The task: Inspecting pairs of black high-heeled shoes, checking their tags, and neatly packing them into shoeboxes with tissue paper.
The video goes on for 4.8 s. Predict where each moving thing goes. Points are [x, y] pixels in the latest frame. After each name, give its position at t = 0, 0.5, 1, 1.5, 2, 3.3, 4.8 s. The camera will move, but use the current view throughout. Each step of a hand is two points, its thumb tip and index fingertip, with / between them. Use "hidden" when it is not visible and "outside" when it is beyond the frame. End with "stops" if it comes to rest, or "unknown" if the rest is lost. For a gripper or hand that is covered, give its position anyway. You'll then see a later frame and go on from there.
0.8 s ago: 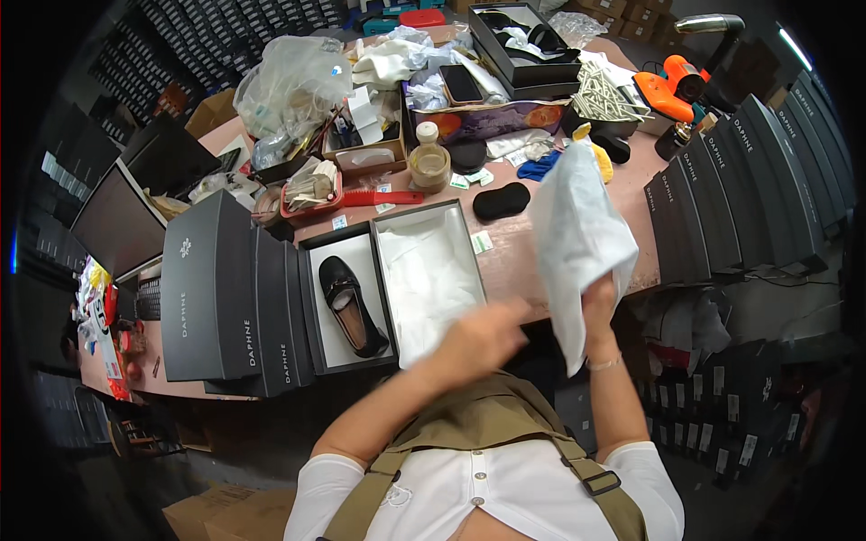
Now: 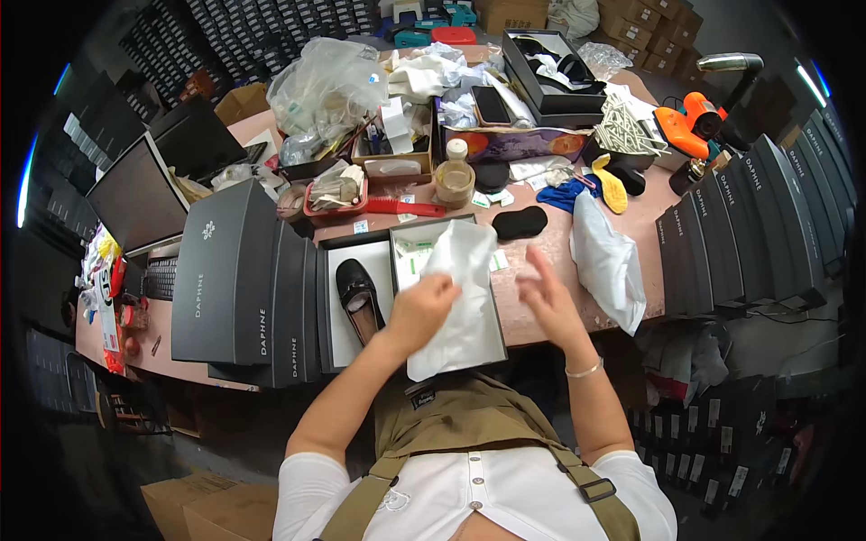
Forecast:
white fabric dust bag: [453, 295] [410, 373] [427, 381] [417, 266] [452, 241] [488, 277] [551, 316]
black leather loafer: [360, 300] [360, 300] [361, 298] [611, 230] [515, 319] hidden hidden
left hand: [446, 298]/[450, 292] [399, 375]/[392, 357] [427, 396]/[431, 386] [367, 225]/[366, 194] [432, 298]/[442, 275] [515, 365]/[538, 353] [481, 329]/[455, 278]
right hand: [516, 291]/[530, 251] [453, 394]/[439, 371] [372, 354]/[379, 330] [685, 341]/[643, 271] [557, 332]/[538, 331] [530, 323]/[518, 294] [562, 332]/[540, 315]

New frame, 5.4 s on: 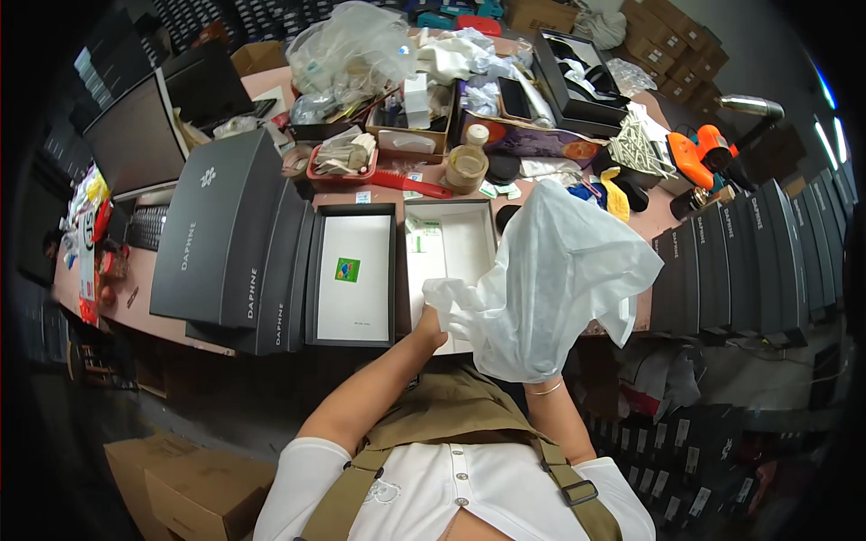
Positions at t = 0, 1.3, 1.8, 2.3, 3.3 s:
shoe wrapped in white dust bag: [621, 315] [621, 315] [621, 315] [599, 281] [456, 267]
white fabric dust bag: [548, 281] [445, 306] [478, 308] [450, 289] hidden
left hand: [449, 287]/[461, 285] [455, 279]/[464, 268] [495, 284]/[494, 272] [540, 266]/[561, 293] [424, 279]/[426, 268]
right hand: [555, 309]/[522, 293] [459, 312]/[461, 309] [626, 288]/[640, 254] [602, 267]/[597, 243] [463, 281]/[477, 258]

